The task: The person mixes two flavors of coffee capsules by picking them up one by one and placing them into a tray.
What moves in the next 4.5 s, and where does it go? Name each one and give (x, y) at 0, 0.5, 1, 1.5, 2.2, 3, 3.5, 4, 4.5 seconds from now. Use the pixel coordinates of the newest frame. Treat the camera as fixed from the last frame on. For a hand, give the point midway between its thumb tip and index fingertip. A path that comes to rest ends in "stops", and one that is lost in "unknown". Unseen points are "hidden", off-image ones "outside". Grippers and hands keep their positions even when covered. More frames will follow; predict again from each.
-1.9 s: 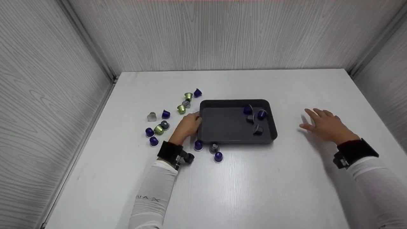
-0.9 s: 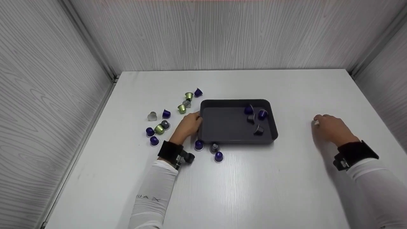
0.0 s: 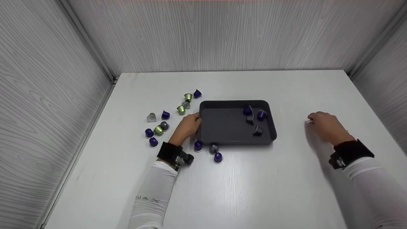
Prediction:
gray coffee capsule: (307, 120) (302, 118) (293, 116) (280, 113) (261, 115) (249, 123) (246, 125) stops
right hand: (305, 117) (296, 115) (286, 110) (274, 109) (254, 110) (244, 118) (243, 121) (243, 122) (247, 119)

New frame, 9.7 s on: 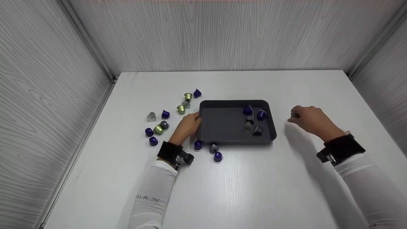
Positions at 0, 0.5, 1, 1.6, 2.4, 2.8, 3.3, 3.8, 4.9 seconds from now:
gray coffee capsule: (294, 115) (279, 112) (263, 116) (259, 120) stops
right hand: (288, 116) (272, 113) (258, 114) (254, 116) (255, 118) (256, 116) (267, 115) (286, 115) (324, 119)

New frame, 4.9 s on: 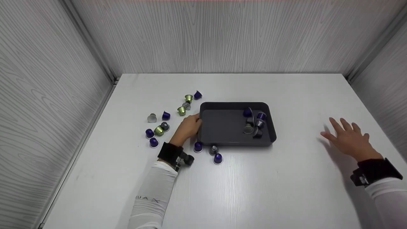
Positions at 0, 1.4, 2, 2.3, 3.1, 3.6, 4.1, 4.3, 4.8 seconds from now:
purple coffee capsule: hidden (340, 136) (332, 130) (323, 127) (294, 121) (278, 118) (267, 119) (263, 122) (261, 126)
right hand: (323, 122) (333, 133) (323, 126) (315, 124) (287, 118) (271, 115) (260, 116) (258, 118) (255, 124)

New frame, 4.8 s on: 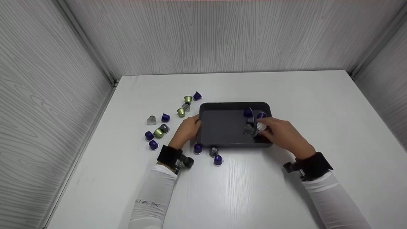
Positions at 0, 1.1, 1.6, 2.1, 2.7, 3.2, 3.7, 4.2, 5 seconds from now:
purple coffee capsule: (261, 126) (250, 134) stops
left hand: (199, 115) (199, 114) (199, 114) (199, 114) (199, 115) (199, 115) (198, 115) (199, 112) (197, 129)
right hand: (255, 124) (246, 132) (246, 133) (247, 129) (259, 115) (266, 114) (268, 116) stops

